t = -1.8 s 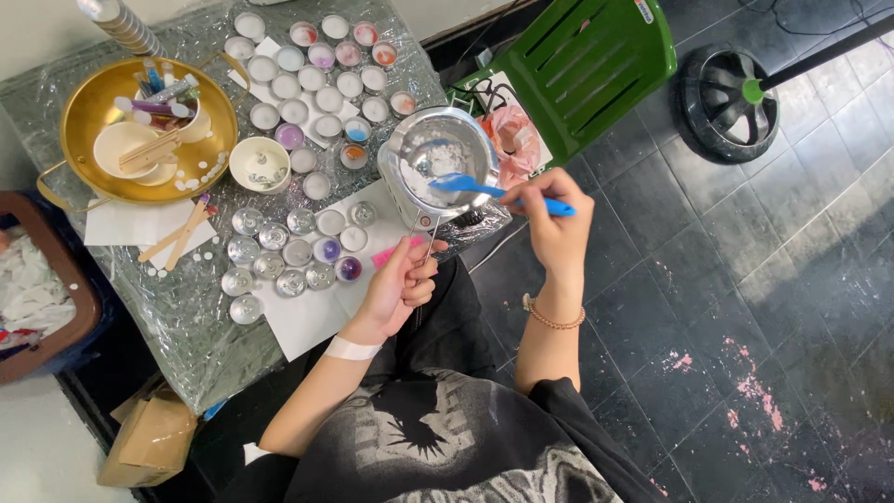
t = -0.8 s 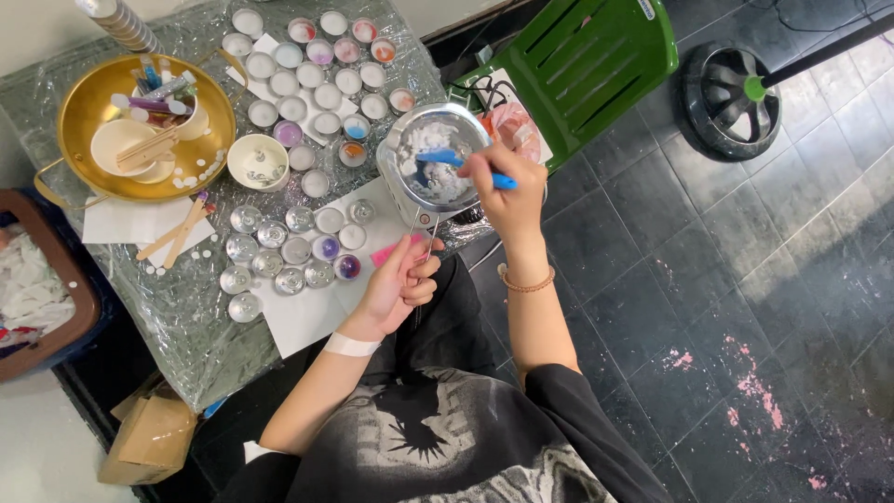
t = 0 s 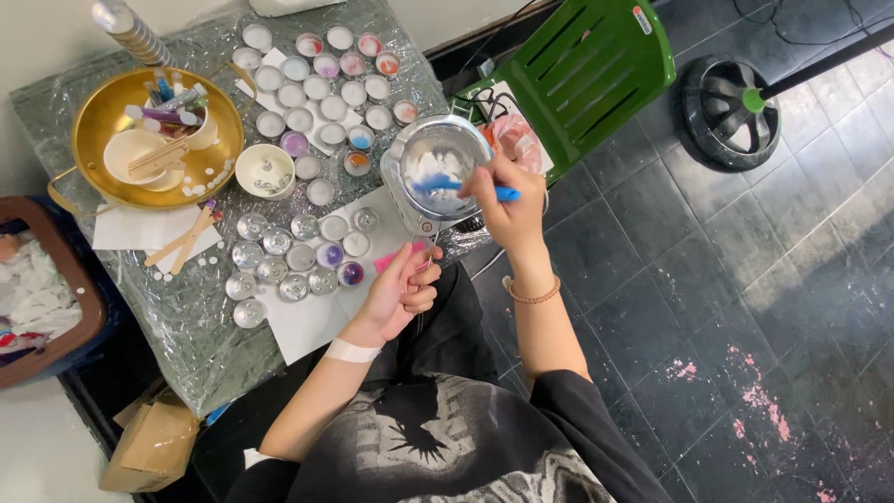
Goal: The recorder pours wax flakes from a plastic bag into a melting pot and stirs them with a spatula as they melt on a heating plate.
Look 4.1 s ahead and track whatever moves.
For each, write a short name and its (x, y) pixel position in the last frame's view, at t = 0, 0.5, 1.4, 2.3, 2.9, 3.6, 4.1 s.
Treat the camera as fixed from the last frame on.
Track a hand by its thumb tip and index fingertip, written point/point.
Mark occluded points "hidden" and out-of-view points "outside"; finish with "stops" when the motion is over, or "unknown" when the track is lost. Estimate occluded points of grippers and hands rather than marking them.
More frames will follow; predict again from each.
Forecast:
blue silicone spatula: (465, 189) (492, 189) (490, 181) (490, 184) (486, 182) (472, 174) (487, 186)
right hand: (490, 158)/(485, 182) (510, 150)/(499, 177) (502, 149)/(494, 175) (494, 149)/(491, 176) (496, 147)/(490, 165) (496, 142)/(490, 166) (498, 150)/(485, 172)

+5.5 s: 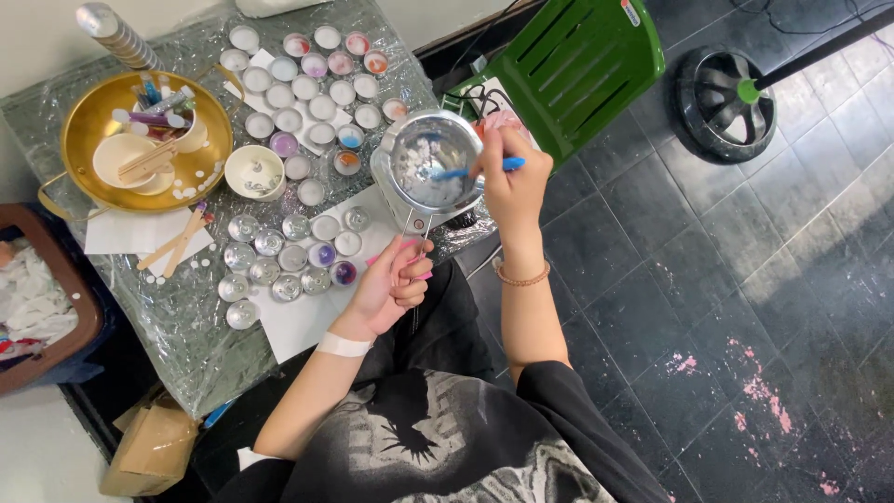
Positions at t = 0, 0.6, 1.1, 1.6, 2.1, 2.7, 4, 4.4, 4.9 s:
blue silicone spatula: (474, 170) (465, 162) (441, 178) (452, 172) (466, 162) (468, 144) (476, 191) (464, 175) (460, 157)
right hand: (479, 138)/(473, 163) (474, 141)/(470, 164) (453, 139)/(456, 168) (472, 117)/(464, 153) (496, 102)/(479, 141) (499, 99)/(482, 131) (489, 162)/(490, 190) (477, 152)/(474, 176) (483, 119)/(476, 149)

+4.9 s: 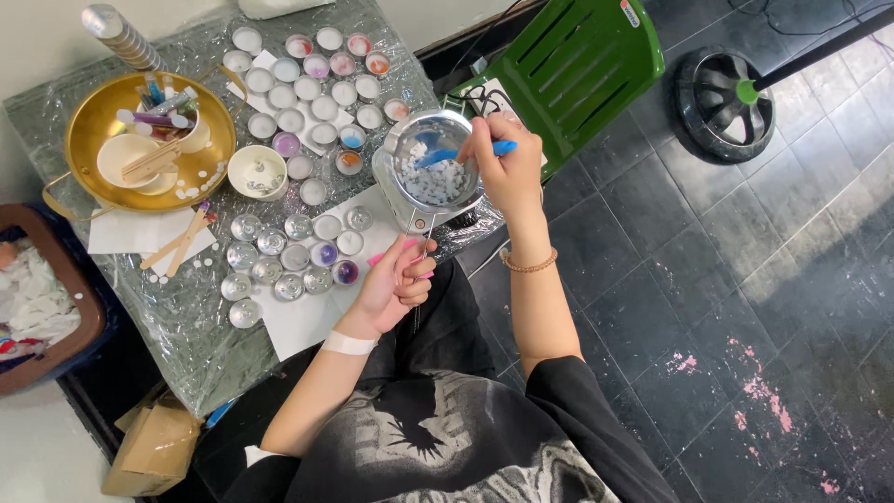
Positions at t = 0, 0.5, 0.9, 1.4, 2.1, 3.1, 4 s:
blue silicone spatula: (462, 154) (475, 160) (473, 183) stops
right hand: (485, 116)/(479, 146) (486, 123)/(477, 150) (510, 182)/(526, 171) (456, 227)/(478, 213) (457, 220)/(473, 217) (463, 220)/(467, 221) (493, 208)/(491, 200)

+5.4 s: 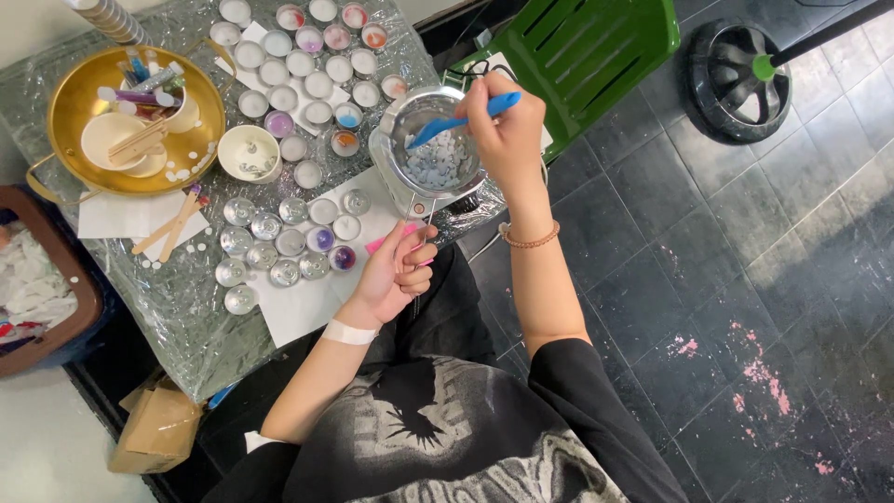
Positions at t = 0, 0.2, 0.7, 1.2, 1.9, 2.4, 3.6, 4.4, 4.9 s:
blue silicone spatula: (462, 120) (468, 119) (453, 128) (453, 120) (483, 143) (493, 124) (474, 145) (476, 153) (484, 154)
right hand: (470, 84)/(467, 112) (475, 81)/(469, 112) (465, 76)/(467, 108) (458, 73)/(462, 99) (493, 96)/(500, 125) (505, 70)/(499, 103) (489, 104)/(494, 142) (507, 117)/(494, 145) (519, 119)/(502, 147)

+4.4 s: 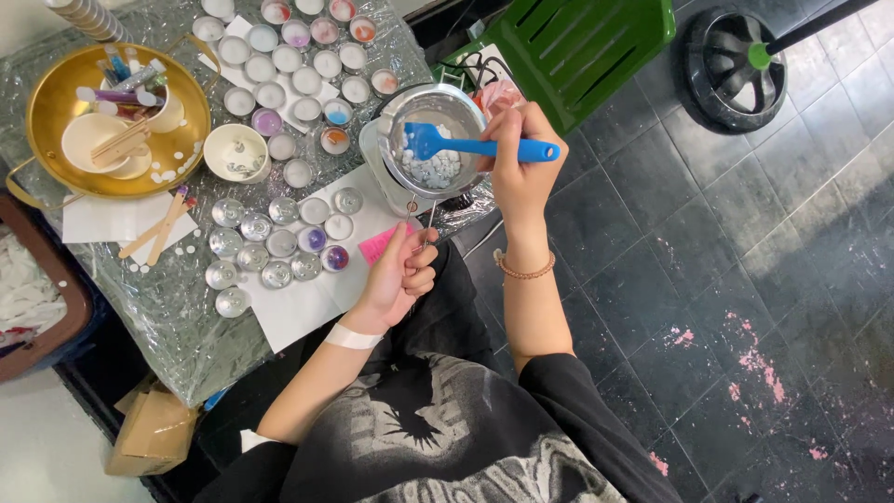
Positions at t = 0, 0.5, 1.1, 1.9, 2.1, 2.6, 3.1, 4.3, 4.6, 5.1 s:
blue silicone spatula: (478, 147) (486, 148) (490, 154) (460, 151) (474, 141) (462, 147) (492, 173) (478, 169) (478, 165) (477, 147)
right hand: (509, 110)/(496, 138) (522, 112)/(504, 141) (532, 118)/(509, 146) (481, 136)/(479, 143) (493, 136)/(487, 144) (485, 136)/(480, 141) (506, 153)/(502, 164) (489, 136)/(481, 153) (491, 136)/(480, 154) (491, 128)/(483, 146)

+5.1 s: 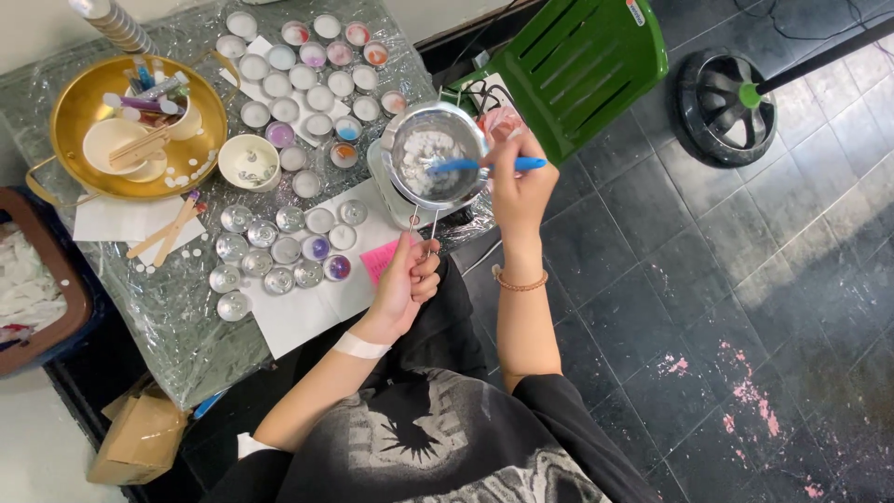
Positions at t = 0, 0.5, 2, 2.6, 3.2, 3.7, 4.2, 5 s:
blue silicone spatula: (482, 163) (468, 159) (478, 180) (472, 190) (464, 189) (473, 186) (474, 175) (468, 173)
right hand: (496, 147)/(487, 163) (504, 141)/(490, 161) (490, 148)/(487, 169) (484, 145)/(481, 173) (476, 148)/(483, 179) (478, 149)/(482, 175) (476, 155)/(476, 168) (468, 155)/(469, 172)

